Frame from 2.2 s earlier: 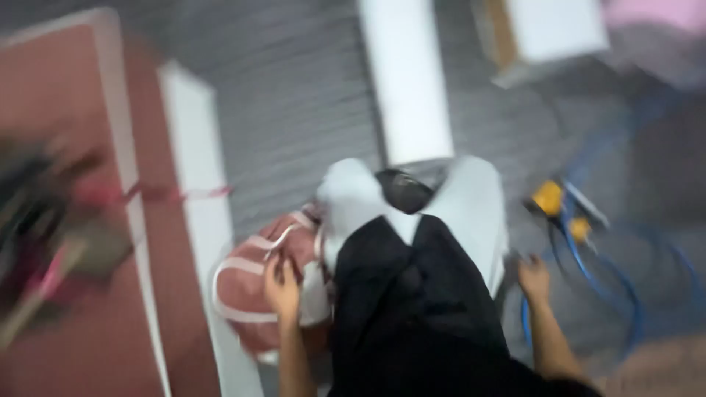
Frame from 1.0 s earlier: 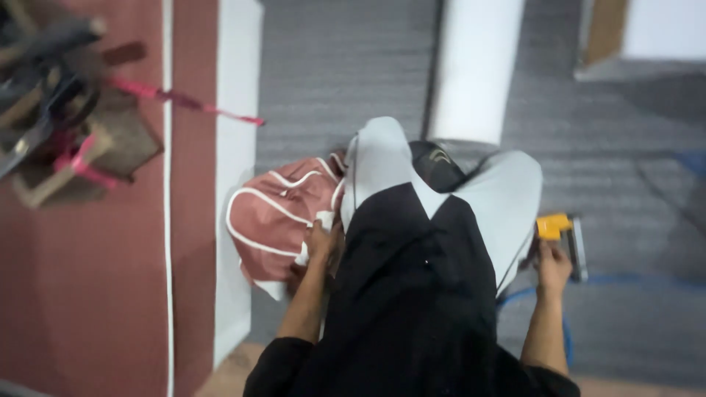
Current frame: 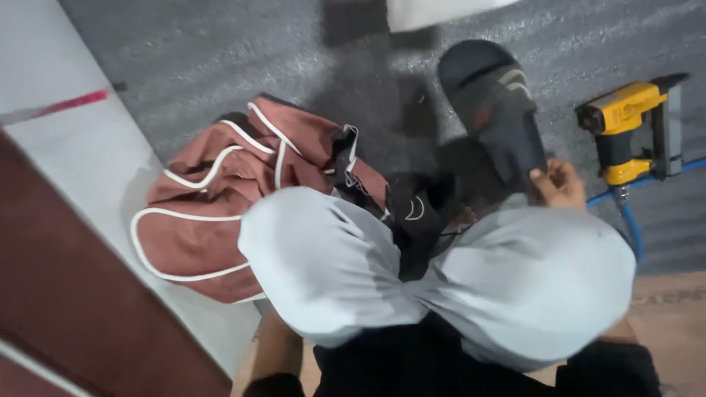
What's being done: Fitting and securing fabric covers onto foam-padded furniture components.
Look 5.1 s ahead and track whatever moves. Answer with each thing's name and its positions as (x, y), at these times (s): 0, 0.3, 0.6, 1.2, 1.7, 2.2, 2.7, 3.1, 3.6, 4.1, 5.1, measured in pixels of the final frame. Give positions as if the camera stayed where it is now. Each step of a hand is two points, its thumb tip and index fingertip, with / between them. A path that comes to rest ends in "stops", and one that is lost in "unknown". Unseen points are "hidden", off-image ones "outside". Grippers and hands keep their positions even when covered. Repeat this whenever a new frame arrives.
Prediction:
black slide sandal with red mark: (494, 112) (546, 163) (570, 176) outside (667, 287) (608, 340) hidden hidden hidden hidden hidden
black slide sandal: (417, 215) (476, 226) (477, 181) outside (559, 240) (530, 293) hidden hidden hidden hidden hidden
pink and white fabric cover with piping: (276, 165) (276, 165) (276, 165) (276, 165) (276, 165) (276, 165) (267, 225) (284, 228) outside outside outside
left hand: (356, 236)/(358, 213) (439, 238)/(486, 207) (460, 227)/(489, 180) outside (649, 192)/(647, 148) (338, 28)/(326, 19) (296, 201)/(284, 194) (324, 188)/(311, 181) outside outside outside
right hand: (532, 177)/(539, 171) (551, 229)/(552, 228) (599, 236)/(605, 234) (699, 261)/(693, 228) (568, 302)/(567, 297) (562, 306)/(546, 294) (570, 204)/(565, 194) (584, 196)/(581, 187) (561, 274)/(552, 250) outside outside

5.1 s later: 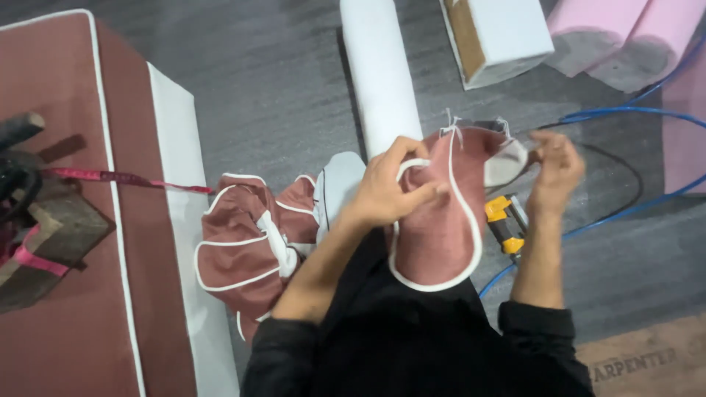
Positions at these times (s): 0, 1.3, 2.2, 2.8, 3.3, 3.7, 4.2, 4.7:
pink and white fabric cover with piping: (443, 204) (442, 195) (379, 69) (378, 82) (391, 113) (384, 108) (376, 56) (373, 34)
left hand: (445, 188)/(425, 156) (394, 153)/(395, 140) (343, 31)/(349, 38) (349, 44)/(354, 55) (355, 70)/(354, 83) (335, 77)/(349, 81) (316, 52)/(342, 47) (361, 105)/(368, 108)
right hand: (558, 137)/(535, 137) (511, 179)/(495, 166) (400, 5)/(393, 16) (406, 26)/(403, 39) (409, 35)/(407, 47) (415, 66)/(413, 71) (453, 103)/(435, 104) (423, 110)/(410, 109)

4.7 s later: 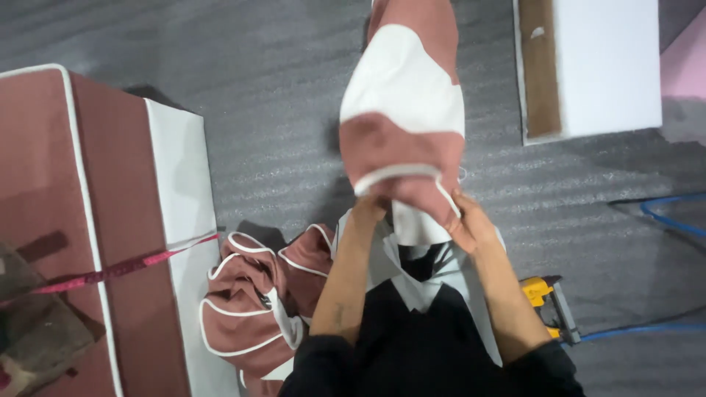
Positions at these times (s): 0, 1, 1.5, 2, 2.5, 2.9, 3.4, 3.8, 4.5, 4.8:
pink and white fabric cover with piping: (404, 99) (403, 115) (440, 206) (424, 241) (417, 249) (425, 240) (435, 258) (436, 264) (411, 220) (414, 197)
rounded white foam-padded armrest: (408, 121) (407, 134) (433, 333) (429, 356) (411, 380) (405, 316) (407, 299) (421, 271) (416, 343) (417, 311)
left hand: (384, 166)/(394, 162) (383, 222)/(379, 209) (393, 256)/(402, 252) (413, 318)/(390, 291) (372, 332)/(379, 310) (383, 343)/(374, 313) (386, 381)/(387, 338) (385, 367)/(377, 361) (430, 358)/(413, 337) (488, 365)/(470, 321)
right hand: (455, 191)/(441, 185) (452, 222)/(455, 198) (506, 294)/(492, 289) (474, 302)/(469, 279) (465, 308)/(461, 306) (448, 341)/(441, 327) outside/(441, 368) (445, 389)/(439, 374) (477, 306)/(473, 285) (484, 247)/(473, 251)

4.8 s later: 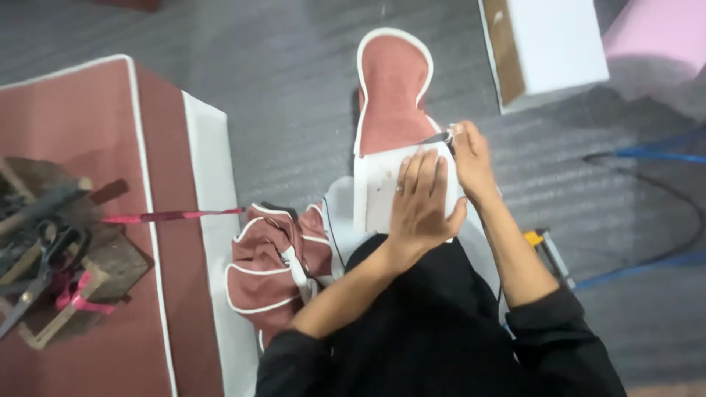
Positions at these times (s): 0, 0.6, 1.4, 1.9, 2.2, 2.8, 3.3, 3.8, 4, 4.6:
pink and white fabric cover with piping: (395, 94) (420, 94) (402, 55) (430, 71) (432, 50) (434, 53) (438, 68) (391, 64) (374, 97) (426, 56)
rounded white foam-padded armrest: (403, 171) (409, 156) (415, 135) (431, 144) (435, 134) (436, 116) (432, 100) (390, 98) (376, 112) (431, 78)
left hand: (464, 202)/(442, 157) (452, 186)/(443, 156) (370, 99)/(369, 93) (390, 115)/(386, 121) (382, 78)/(393, 90) (384, 75)/(391, 99) (377, 90)/(384, 115) (353, 95)/(342, 89) (328, 115)/(302, 89) (312, 147)/(322, 137)
right hand: (455, 129)/(448, 139) (472, 143)/(466, 157) (468, 82)/(461, 89) (482, 110)/(479, 125) (476, 92)/(480, 112) (492, 91)/(486, 111) (479, 124)/(473, 143) (450, 103)/(449, 75) (439, 98)/(439, 95) (504, 60)/(530, 47)

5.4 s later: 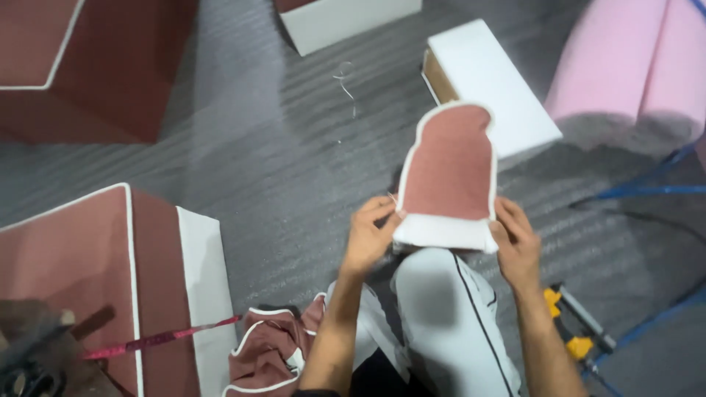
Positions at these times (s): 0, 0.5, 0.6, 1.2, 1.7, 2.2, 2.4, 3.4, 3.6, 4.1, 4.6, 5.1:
pink and white fabric cover with piping: (449, 163) (447, 152) (446, 155) (441, 159) (416, 170) (411, 174) (400, 187) (388, 212) (393, 200) (399, 192) (383, 197) (370, 178)
rounded white foam-padded armrest: (447, 193) (445, 189) (443, 191) (443, 193) (420, 185) (415, 185) (404, 197) (391, 221) (394, 209) (400, 200) (384, 202) (372, 184)
left hand: (400, 212)/(399, 201) (390, 182)/(398, 191) (388, 177)/(398, 192) (377, 184)/(389, 213) (365, 212)/(387, 234) (373, 189)/(363, 207) (380, 134)/(368, 139) (342, 195)/(350, 186) (346, 195)/(351, 190) (359, 183)/(367, 186) (355, 183)/(365, 178) (388, 233)/(373, 212)
right hand: (494, 222)/(498, 201) (498, 193)/(488, 203) (502, 190)/(488, 202) (500, 181)/(489, 207) (490, 185)/(484, 212) (473, 182)/(470, 204) (453, 178)/(445, 194) (388, 158)/(391, 131) (369, 219)/(373, 189) (373, 225)/(398, 218) (388, 227)/(406, 227) (385, 224)/(392, 211)

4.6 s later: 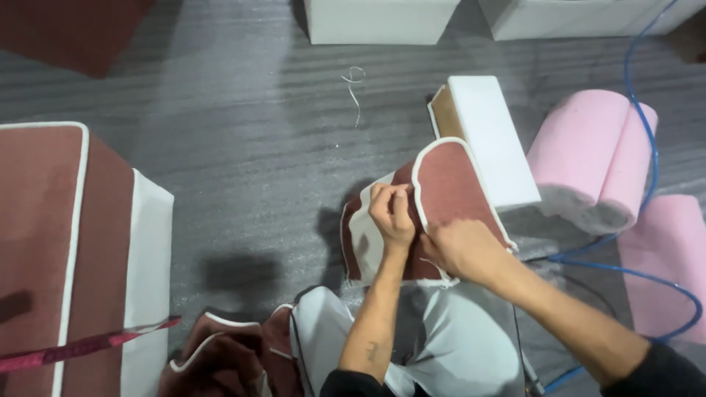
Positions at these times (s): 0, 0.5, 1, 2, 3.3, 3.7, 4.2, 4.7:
pink and white fabric cover with piping: (425, 210) (422, 188) (407, 193) (400, 181) (409, 186) (408, 195) (410, 205) (413, 202)
rounded white foam-padded armrest: (425, 215) (422, 194) (408, 198) (402, 188) (411, 192) (409, 200) (410, 210) (413, 206)
left hand: (399, 189)/(407, 186) (425, 247)/(413, 222) (417, 246)/(414, 236) (403, 229)/(404, 228) (429, 251)/(418, 240) (407, 255)/(399, 265) (383, 249)/(374, 234) (389, 138)/(388, 136)
right hand: (425, 241)/(441, 244) (434, 239)/(442, 227) (435, 251)/(431, 231) (441, 231)/(423, 214) (447, 249)/(440, 231) (430, 262)/(422, 251) (459, 252)/(467, 235) (474, 225)/(463, 222)

